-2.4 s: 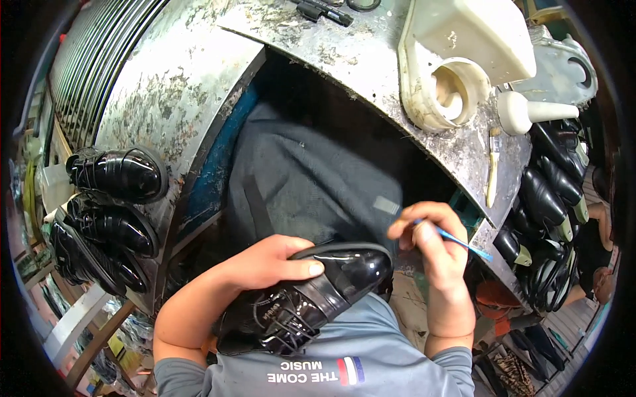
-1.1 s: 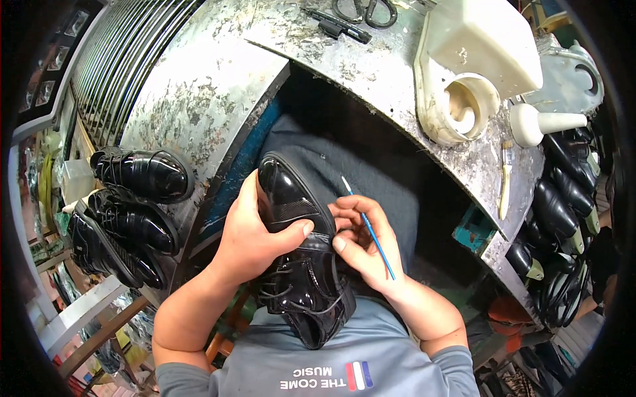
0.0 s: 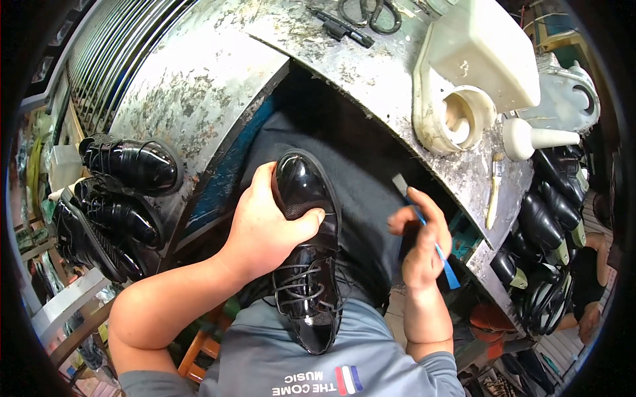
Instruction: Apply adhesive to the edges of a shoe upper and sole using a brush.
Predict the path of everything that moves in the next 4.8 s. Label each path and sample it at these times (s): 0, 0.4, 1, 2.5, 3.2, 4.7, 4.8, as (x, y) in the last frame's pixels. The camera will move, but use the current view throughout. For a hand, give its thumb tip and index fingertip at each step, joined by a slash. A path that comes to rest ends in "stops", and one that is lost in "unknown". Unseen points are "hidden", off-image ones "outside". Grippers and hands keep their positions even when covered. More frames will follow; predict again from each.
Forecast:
thin blue-handled brush: (427, 232) (495, 197) (467, 235) (355, 259) (357, 264) (504, 190) (504, 196)
left hand: (318, 214)/(292, 169) (319, 214)/(294, 173) (317, 210)/(294, 170) (313, 209)/(293, 182) stops
right hand: (427, 226)/(413, 192) (483, 179)/(483, 166) (453, 212)/(454, 190) (343, 252)/(342, 233) (349, 255)/(346, 241) (496, 171)/(492, 160) (493, 175)/(490, 162)

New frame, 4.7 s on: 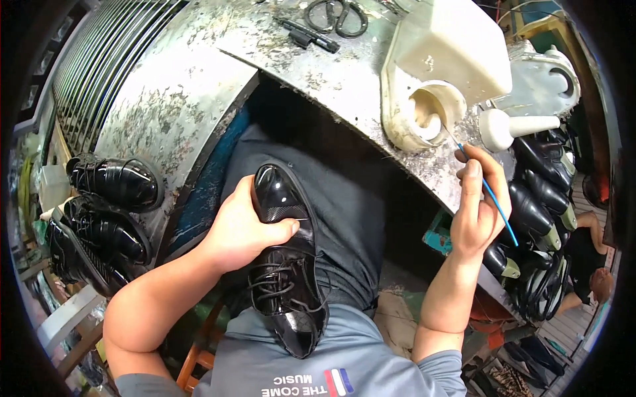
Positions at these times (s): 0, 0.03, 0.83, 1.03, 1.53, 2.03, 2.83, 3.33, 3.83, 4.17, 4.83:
glossy black lace-up shoe: (286, 260) (286, 261) (286, 259) (286, 259) (285, 259) (283, 257) (282, 259) (288, 263) (276, 257) (273, 257) (269, 260)
thin blue-handled brush: (481, 183) (482, 188) (344, 274) (343, 273) (342, 281) (339, 280) (362, 238) (341, 204) (349, 227) (338, 248) (325, 259)
left hand: (291, 226)/(269, 187) (291, 226)/(269, 187) (288, 223)/(268, 190) (288, 223)/(268, 190) (285, 222)/(266, 190) (286, 218)/(266, 192) (286, 222)/(269, 191) (298, 232)/(278, 188) (278, 225)/(270, 190) (270, 222)/(269, 188) (267, 232)/(262, 197)
right hand: (472, 164)/(467, 154) (469, 168)/(465, 156) (330, 267)/(328, 251) (330, 268)/(326, 251) (333, 270)/(327, 259) (331, 268)/(326, 257) (337, 245)/(337, 224) (308, 209)/(317, 188) (337, 218)/(323, 215) (317, 253)/(313, 233) (304, 272)/(294, 245)

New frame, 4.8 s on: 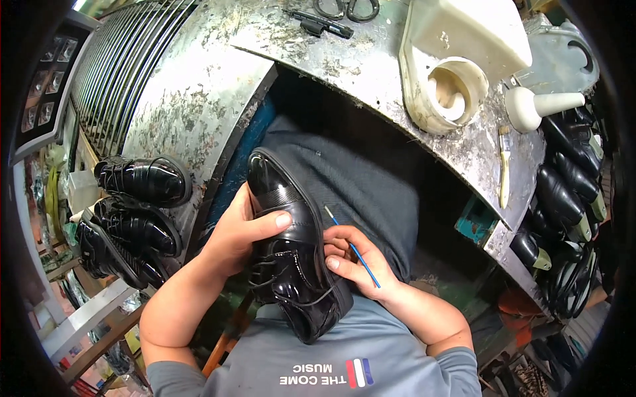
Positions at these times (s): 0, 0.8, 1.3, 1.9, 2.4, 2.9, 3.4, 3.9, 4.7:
glossy black lace-up shoe: (295, 248) (310, 183) (303, 180) hidden hidden hidden hidden hidden hidden
thin blue-handled brush: (353, 247) (374, 249) (376, 234) (364, 227) (359, 225) (361, 239) (365, 243) (362, 235) (418, 232)
glossy black lace-up shoe: (105, 252) (105, 252) (105, 252) (105, 252) (105, 252) (105, 252) (105, 252) (89, 252) (91, 296)
left hand: (292, 219)/(288, 186) (316, 275)/(289, 249) (310, 283)/(286, 265) unknown
right hand: (331, 260)/(322, 233) (348, 212)/(324, 202) (348, 199)/(313, 202) (353, 226)/(330, 214) (344, 227)/(332, 218) (348, 238)/(338, 230) (348, 240)/(339, 231) (354, 232)/(345, 240) (410, 241)/(413, 216)

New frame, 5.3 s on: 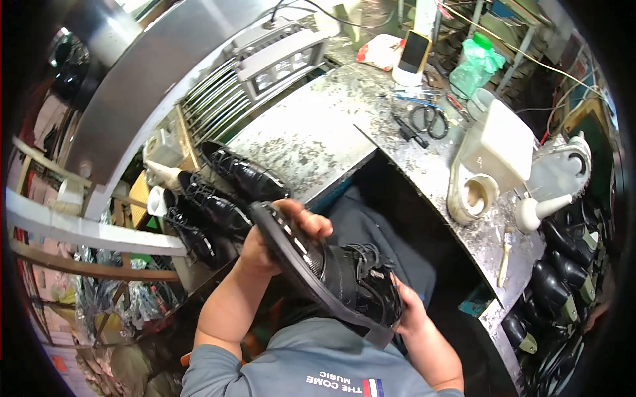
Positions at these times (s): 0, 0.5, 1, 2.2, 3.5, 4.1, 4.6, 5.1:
thin blue-handled brush: (436, 299) (444, 295) (438, 290) (434, 304) (470, 291) (499, 230) (467, 267) (412, 301)
glossy black lace-up shoe: (333, 276) (374, 273) (364, 309) (350, 323) (345, 331) (348, 328) (347, 329) (343, 336)
left hand: (272, 246)/(302, 206) (371, 242)/(384, 245) (385, 288)/(386, 298) (367, 308)/(371, 315) (364, 316)/(367, 323) (360, 313)/(363, 319) (364, 315)/(368, 321) (363, 321)/(367, 322)
right hand: (401, 283)/(372, 269) (428, 304)/(441, 274) (429, 296)/(432, 278) (418, 309)/(431, 288) (480, 293)/(466, 277) (494, 228)/(494, 221) (466, 268)/(463, 263) (401, 306)/(397, 304)

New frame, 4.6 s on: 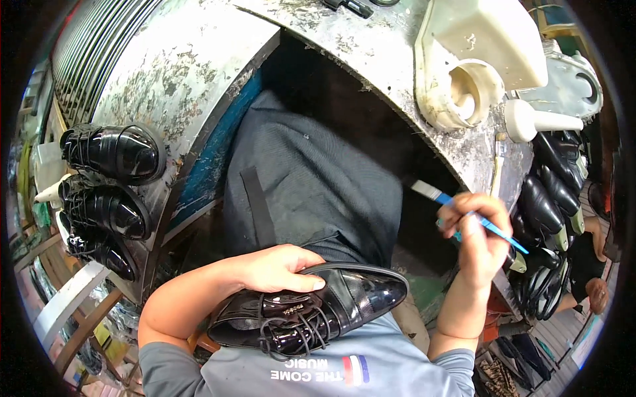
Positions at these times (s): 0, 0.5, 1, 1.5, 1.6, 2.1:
thin blue-handled brush: (467, 216) (387, 267) (391, 267) (388, 268) (388, 269) (403, 270)
right hand: (467, 219)/(460, 208) (372, 277)/(365, 272) (376, 276)/(369, 271) (373, 278)/(366, 273) (375, 278)/(368, 274) (385, 278)/(379, 275)

